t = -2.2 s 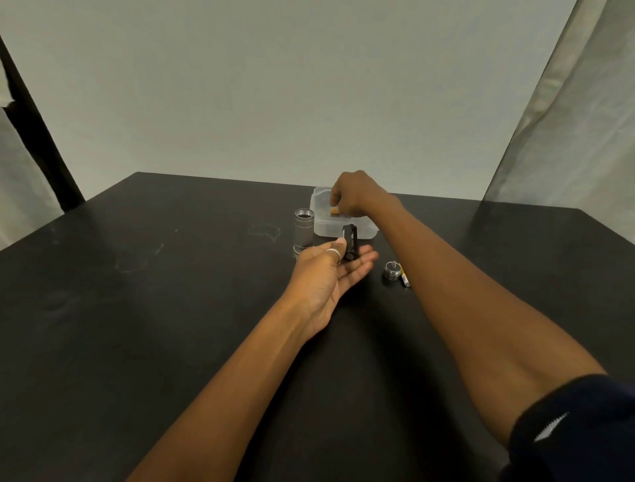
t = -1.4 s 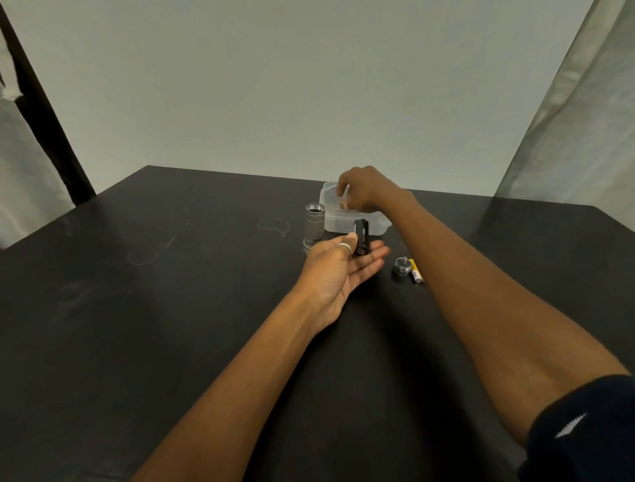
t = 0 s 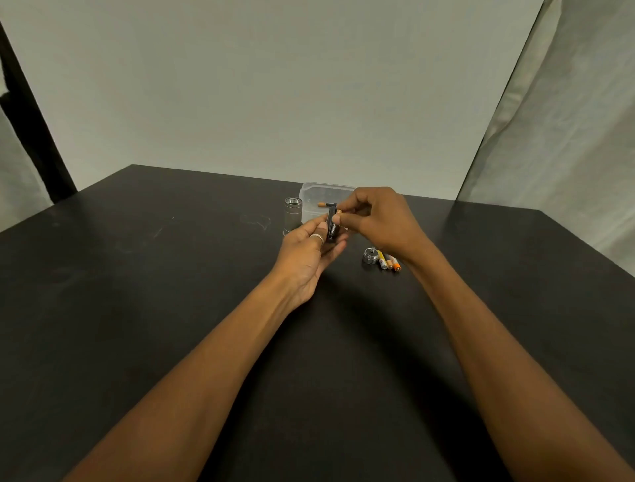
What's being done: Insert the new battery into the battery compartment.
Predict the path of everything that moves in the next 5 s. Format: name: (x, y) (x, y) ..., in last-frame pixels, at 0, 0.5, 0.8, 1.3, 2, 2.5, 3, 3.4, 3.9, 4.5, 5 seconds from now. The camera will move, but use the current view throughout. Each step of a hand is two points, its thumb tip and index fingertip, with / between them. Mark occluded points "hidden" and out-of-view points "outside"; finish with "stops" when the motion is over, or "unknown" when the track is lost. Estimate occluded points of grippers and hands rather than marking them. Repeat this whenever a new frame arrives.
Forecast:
black battery holder: (331, 225) (336, 228) (340, 229) (343, 231) (333, 228) (333, 228) (334, 228) (330, 227) (328, 224) (335, 215) (342, 216)
black and copper battery: (325, 205) (325, 205) (325, 205) (325, 205) (325, 205) (328, 195) (331, 184) (337, 220) hidden hidden hidden
left hand: (326, 228)/(338, 218) (329, 226)/(343, 218) (337, 223)/(350, 221) (338, 229)/(349, 230) (325, 230)/(338, 230) (326, 229)/(338, 228) (328, 232)/(342, 230) (325, 232)/(340, 227) (328, 235)/(342, 225) (330, 223)/(343, 215) (332, 220)/(343, 212)
right hand: (336, 218)/(339, 214) (336, 218)/(337, 213) (338, 217)/(339, 217) (337, 206)/(341, 215) (332, 196)/(326, 197) (329, 202)/(325, 201) (333, 173)/(331, 168) (341, 209)/(343, 206) (331, 233)/(328, 231) (330, 229)/(334, 208) (338, 231)/(343, 208)

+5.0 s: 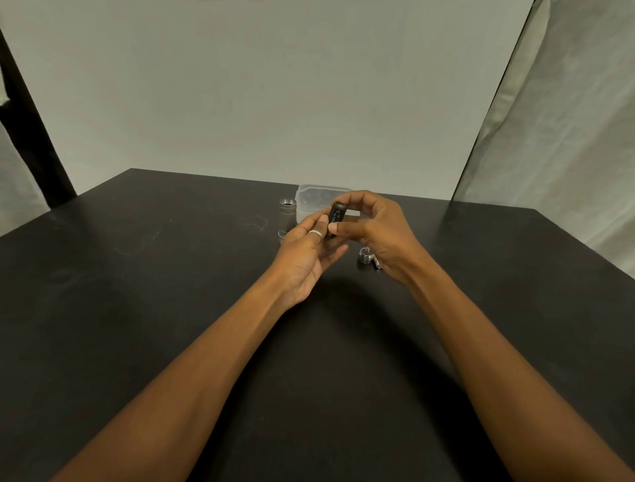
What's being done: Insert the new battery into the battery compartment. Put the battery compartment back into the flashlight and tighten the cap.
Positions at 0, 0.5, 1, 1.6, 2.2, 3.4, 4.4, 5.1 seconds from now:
black battery holder: (336, 216) (348, 210) (346, 213) (358, 205) hidden hidden hidden hidden
grey metal flashlight body: (287, 218) (287, 218) (289, 219) (315, 221) (318, 225) (314, 225) (314, 229) (316, 233)
silver flashlight tail cap: (365, 255) (365, 255) (365, 255) (365, 255) (365, 255) (354, 225) (346, 222) (342, 227)
left hand: (326, 220)/(337, 212) (317, 208)/(322, 215) (306, 230)/(288, 214) (324, 230)/(319, 208) (324, 233)/(322, 211) (325, 236)/(313, 215) (320, 241)/(312, 220) (320, 247)/(317, 225)
right hand: (332, 231)/(337, 208) (342, 225)/(351, 204) (342, 223)/(351, 201) (366, 202)/(358, 204) (344, 206)/(348, 209) (350, 231)/(350, 224) (344, 234)/(345, 218) (346, 236)/(340, 218)

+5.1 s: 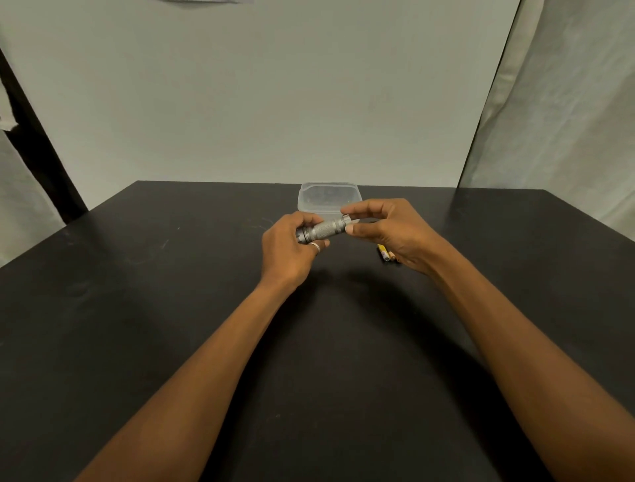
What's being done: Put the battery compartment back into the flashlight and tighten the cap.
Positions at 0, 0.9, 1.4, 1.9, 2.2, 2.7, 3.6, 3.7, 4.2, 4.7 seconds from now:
right hand: (351, 231)/(344, 214) (352, 234)/(345, 215) (347, 218)/(347, 223) (347, 212)/(351, 237) (348, 214)/(348, 219) (348, 208)/(350, 236) (347, 224)/(345, 220) (349, 235)/(344, 220) (347, 224)/(345, 222) (346, 217)/(347, 232)

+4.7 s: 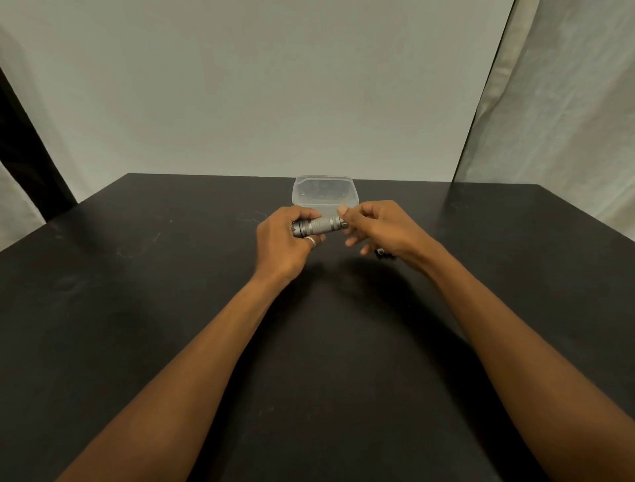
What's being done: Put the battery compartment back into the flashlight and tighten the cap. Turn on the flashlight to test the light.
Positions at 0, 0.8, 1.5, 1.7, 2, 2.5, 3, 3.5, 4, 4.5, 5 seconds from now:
grey metal flashlight body: (316, 227) (318, 226) (319, 226) (319, 226) (318, 227) (319, 227) (318, 227) (314, 216) (298, 220) (309, 225) (315, 230)
silver flashlight tail cap: (343, 223) (344, 223) (346, 222) (345, 221) (346, 224) (346, 226) (345, 225) (329, 230) (313, 236) (306, 251) (310, 258)
left hand: (322, 238)/(317, 216) (322, 238)/(318, 217) (324, 239)/(319, 216) (324, 239)/(319, 216) (325, 238)/(320, 217) (325, 240)/(319, 217) (324, 240)/(319, 217) (330, 229)/(291, 193) (299, 203)/(307, 208) (312, 209)/(318, 217) (322, 219)/(328, 230)
right hand: (340, 209)/(341, 225) (341, 211)/(345, 230) (344, 202)/(346, 233) (344, 226)/(346, 222) (342, 204)/(347, 237) (342, 210)/(345, 234) (341, 205)/(346, 237) (337, 209)/(332, 212) (303, 250)/(303, 213) (311, 255)/(298, 225) (313, 259)/(299, 239)

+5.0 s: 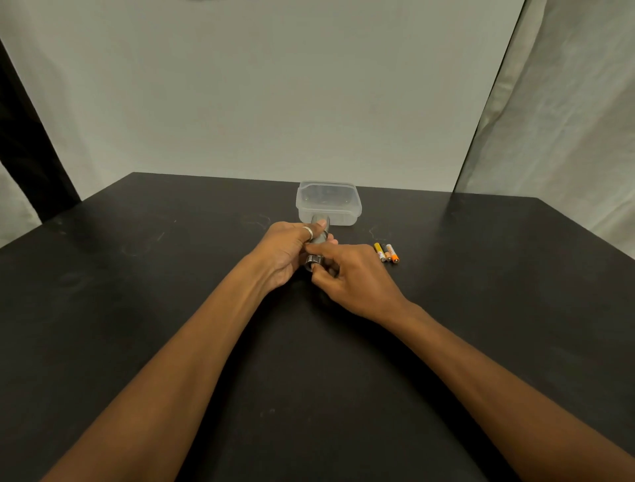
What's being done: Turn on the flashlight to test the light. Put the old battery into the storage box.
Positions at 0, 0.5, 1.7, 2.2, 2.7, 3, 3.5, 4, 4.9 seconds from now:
grey metal flashlight body: (319, 236) (316, 232) (318, 238) (319, 238) (316, 232) (319, 235) (321, 238) (320, 234) (309, 191)
silver flashlight tail cap: (313, 262) (311, 260) (314, 262) (313, 262) (314, 258) (316, 257) (317, 261) (316, 256) (315, 169)
left hand: (326, 225)/(331, 236) (324, 220)/(329, 233) (328, 226)/(329, 244) (329, 225)/(331, 243) (322, 218)/(327, 233) (322, 222)/(328, 240) (324, 226)/(330, 243) (319, 221)/(327, 232) (302, 226)/(310, 203)
right hand: (316, 264)/(303, 244) (313, 263)/(299, 242) (315, 262)/(301, 252) (314, 263)/(302, 253) (316, 263)/(299, 246) (317, 260)/(304, 246) (317, 262)/(303, 246) (317, 262)/(305, 236) (298, 213)/(305, 199)

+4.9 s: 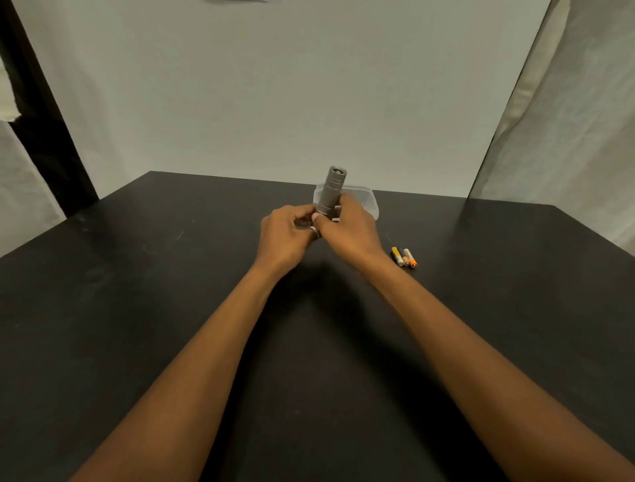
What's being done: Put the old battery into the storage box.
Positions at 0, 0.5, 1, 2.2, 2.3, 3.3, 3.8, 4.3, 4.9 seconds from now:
grey metal flashlight body: (330, 194) (280, 191) (276, 174) stops
silver flashlight tail cap: (338, 172) (282, 175) (276, 158) (272, 153) stops
yellow and white battery: (398, 256) (398, 256) (398, 256) (398, 256) (398, 256) (395, 253) (374, 208) (347, 191) (340, 211)
grey and orange battery: (405, 259) (405, 259) (405, 259) (405, 259) (405, 259) (402, 255) (399, 218) (356, 192) (351, 208)
left hand: (321, 228)/(329, 205) (262, 218)/(276, 216) (265, 195)/(272, 192) (298, 227)/(301, 223) (317, 236)/(323, 231) (403, 264)/(396, 234) (384, 215)/(377, 200) (346, 190)/(347, 186) (331, 197)/(336, 199)
right hand: (318, 215)/(325, 202) (277, 213)/(278, 209) (271, 195)/(275, 191) (310, 223)/(307, 215) (327, 224)/(331, 215) (406, 267)/(399, 239) (397, 230)/(397, 208) (365, 193)/(360, 188) (354, 204)/(351, 200)

